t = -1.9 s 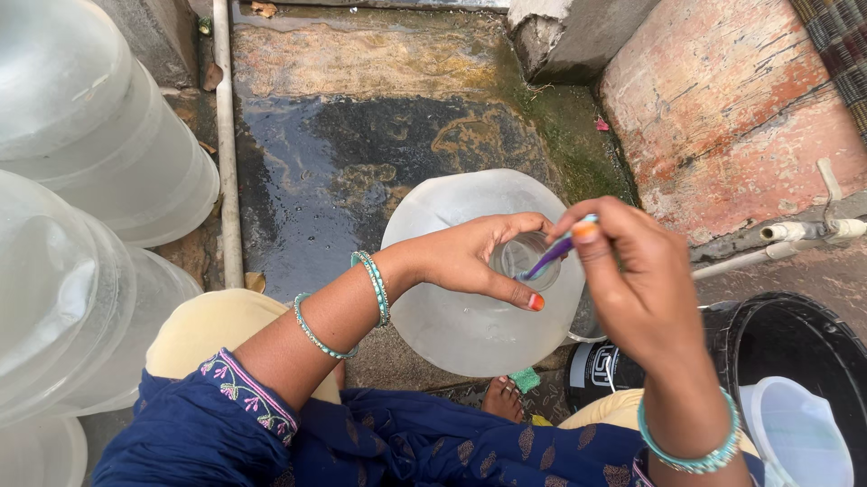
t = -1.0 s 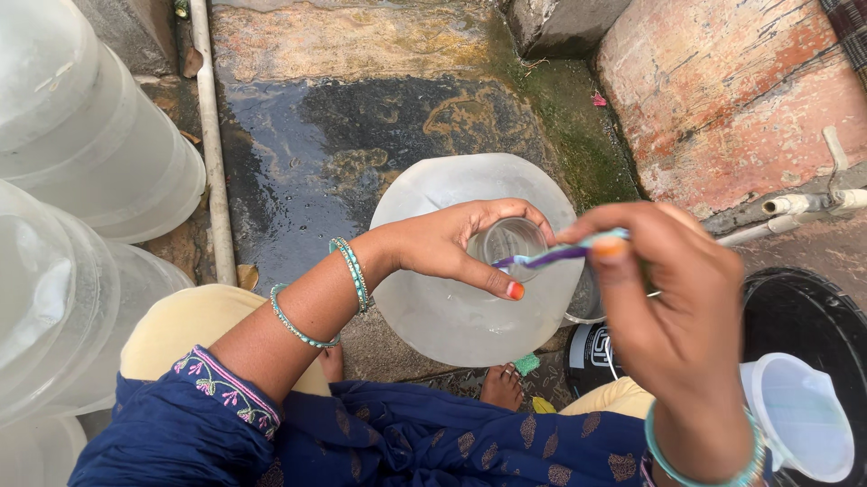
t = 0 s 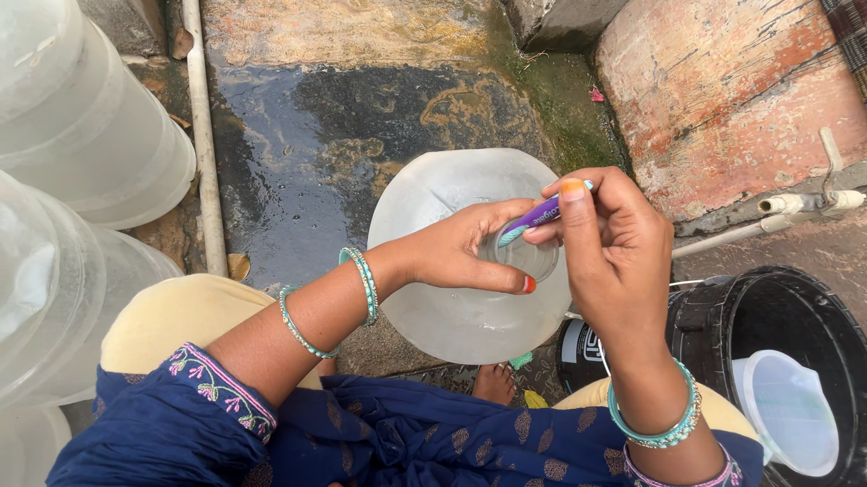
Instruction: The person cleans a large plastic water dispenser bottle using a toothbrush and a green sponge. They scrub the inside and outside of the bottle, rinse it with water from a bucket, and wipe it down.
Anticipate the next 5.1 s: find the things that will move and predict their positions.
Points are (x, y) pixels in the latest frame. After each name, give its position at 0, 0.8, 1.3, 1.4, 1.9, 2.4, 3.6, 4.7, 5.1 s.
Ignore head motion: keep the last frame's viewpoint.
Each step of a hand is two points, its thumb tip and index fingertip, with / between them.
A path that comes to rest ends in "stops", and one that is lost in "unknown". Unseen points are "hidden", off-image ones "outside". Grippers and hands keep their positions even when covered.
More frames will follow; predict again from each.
large clear plastic water bottle: (471, 257) (485, 264) (471, 241) (462, 234) (438, 228) (440, 228) (441, 235) (441, 236) (448, 237)
purple and teal toothbrush: (526, 223) (536, 261) (516, 204) (516, 209) (496, 214) (511, 204) (525, 232) (525, 226) (596, 237)
left hand: (524, 288)/(560, 226) (533, 308)/(544, 202) (519, 258)/(526, 178) (503, 263)/(525, 186) (477, 261)/(510, 190) (482, 259)/(524, 203) (492, 273)/(518, 192) (499, 263)/(508, 201) (491, 273)/(509, 210)
right hand: (568, 189)/(548, 201) (538, 213)/(534, 222) (586, 169)/(553, 173) (578, 174)/(545, 177) (536, 188)/(513, 192) (574, 177)/(547, 179) (572, 193)/(554, 199) (587, 193)/(562, 196) (691, 210)/(645, 208)

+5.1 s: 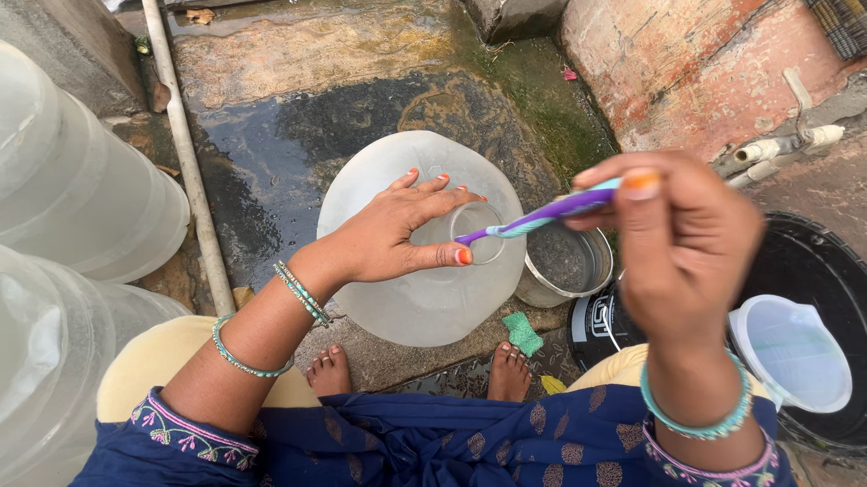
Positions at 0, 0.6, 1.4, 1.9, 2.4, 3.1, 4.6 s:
purple and teal toothbrush: (542, 216) (516, 236) (474, 205) (485, 187) (468, 216) (551, 251) (497, 232)
right hand: (620, 177)/(584, 182) (565, 194)/(548, 210) (480, 187)/(473, 191) (466, 175)/(468, 168) (458, 202)/(462, 196) (610, 223)/(583, 230) (556, 186)/(534, 198)

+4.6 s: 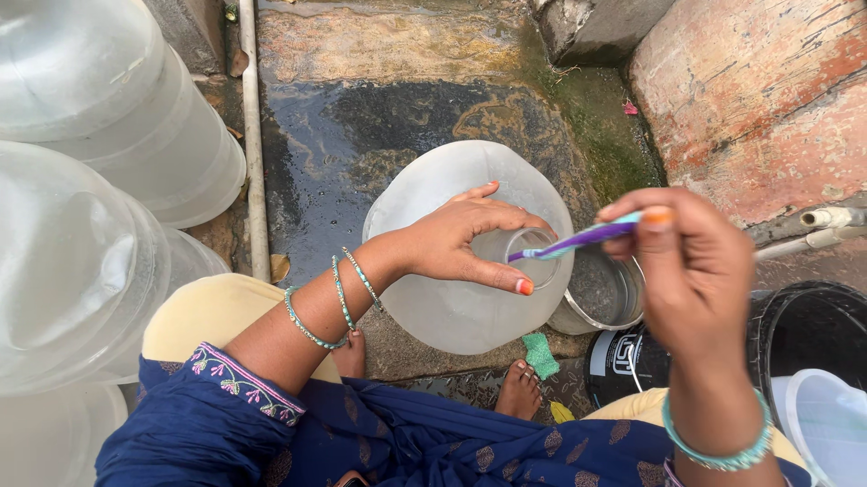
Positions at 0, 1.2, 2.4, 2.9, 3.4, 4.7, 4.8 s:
purple and teal toothbrush: (569, 243) (539, 243) (540, 240) (528, 236) (531, 237) (572, 264) (606, 289)
left hand: (521, 294)/(548, 236) (551, 284)/(549, 199) (512, 304)/(540, 226) (518, 304)/(531, 224) (485, 306)/(535, 181) (532, 309)/(534, 233) (529, 303)/(534, 233)
right hand: (644, 208)/(612, 217) (567, 223)/(546, 231) (585, 209)/(562, 215) (562, 203)/(542, 209) (566, 215)/(546, 217) (620, 249)/(599, 254) (660, 277)/(632, 275)

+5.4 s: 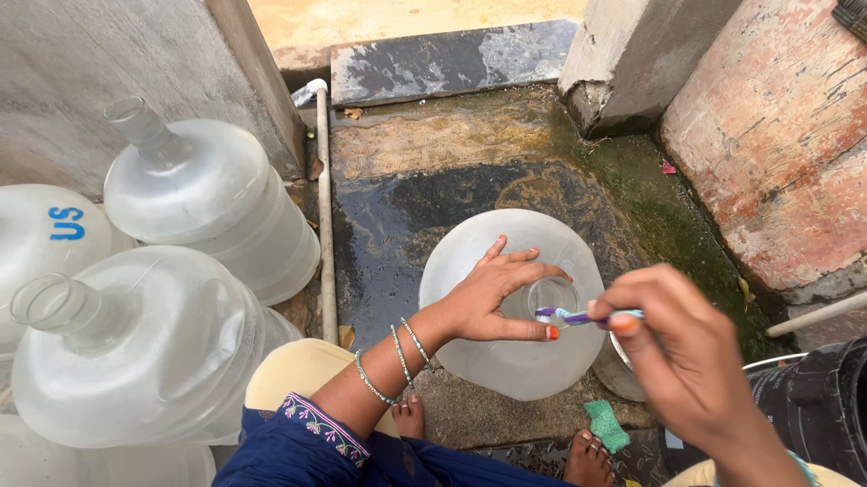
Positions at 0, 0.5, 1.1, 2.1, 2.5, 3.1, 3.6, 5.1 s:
large clear plastic water bottle: (511, 304) (517, 311) (515, 313) (517, 311) (521, 305) (526, 313) (521, 305) (531, 309)
purple and teal toothbrush: (580, 318) (574, 325) (566, 317) (564, 317) (611, 335) (631, 321) (638, 308) (585, 311)
left hand: (549, 343)/(563, 283) (542, 341)/(563, 288) (553, 350)/(576, 295) (551, 348)/(573, 288) (575, 352)/(566, 265) (555, 350)/(578, 296) (577, 355)/(577, 296) (566, 367)/(579, 313)
right hand: (614, 314)/(604, 308) (599, 329)/(586, 324) (586, 314)/(576, 311) (585, 309)/(574, 307) (651, 339)/(629, 325) (681, 304)/(647, 301) (709, 292)/(680, 282) (622, 296)/(601, 293)

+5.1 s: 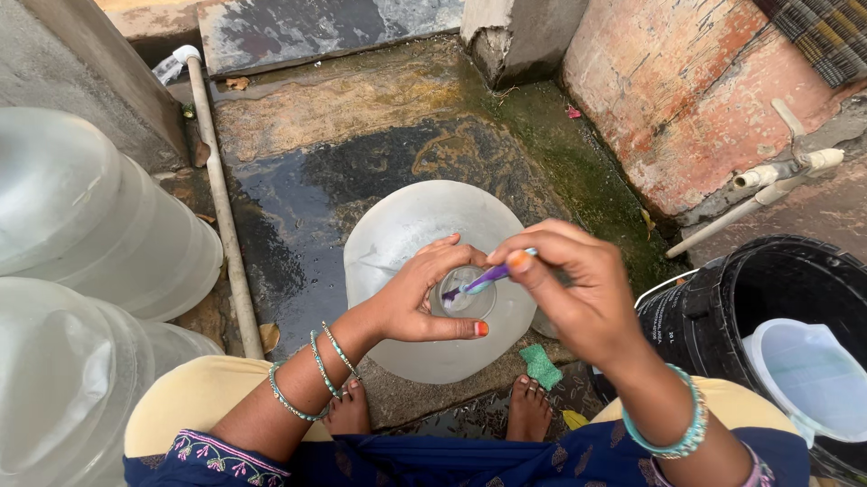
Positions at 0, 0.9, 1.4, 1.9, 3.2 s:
large clear plastic water bottle: (439, 281) (428, 263) (404, 235) (433, 221) (423, 232)
purple and teal toothbrush: (485, 279) (586, 211) (571, 298) stops
green sponge: (540, 367) (540, 367) (540, 367) (535, 351) (564, 275)
left hand: (479, 336)/(488, 277) (475, 307)/(478, 254) (456, 241)/(435, 204) (481, 233)/(467, 196) (460, 240)/(452, 202)
right hand: (516, 259)/(498, 258) (708, 179)/(679, 191) (596, 293)/(601, 297) (533, 355)/(547, 352) (570, 258)/(569, 250)

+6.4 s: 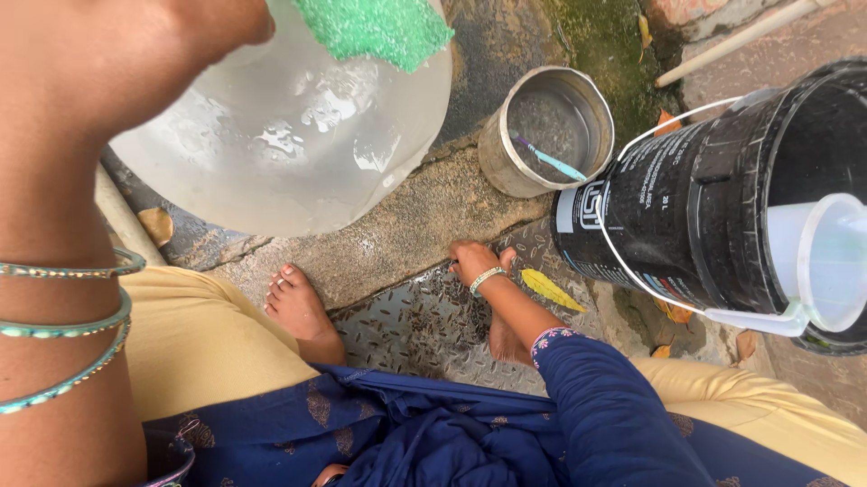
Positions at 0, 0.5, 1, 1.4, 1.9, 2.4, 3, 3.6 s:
large clear plastic water bottle: hidden (274, 74) (262, 65) (218, 86) (167, 101) (169, 96) (179, 134) (213, 182)
green sponge: (377, 27) (377, 27) (377, 27) (316, 2) (346, 66) (384, 104) outside (196, 22)
right hand: (453, 266)/(457, 258) (527, 105)/(532, 102) (520, 21)/outside (296, 120)/(291, 21) (371, 160)/(354, 70) (351, 201)/(399, 102) outside (216, 68)/(184, 9)

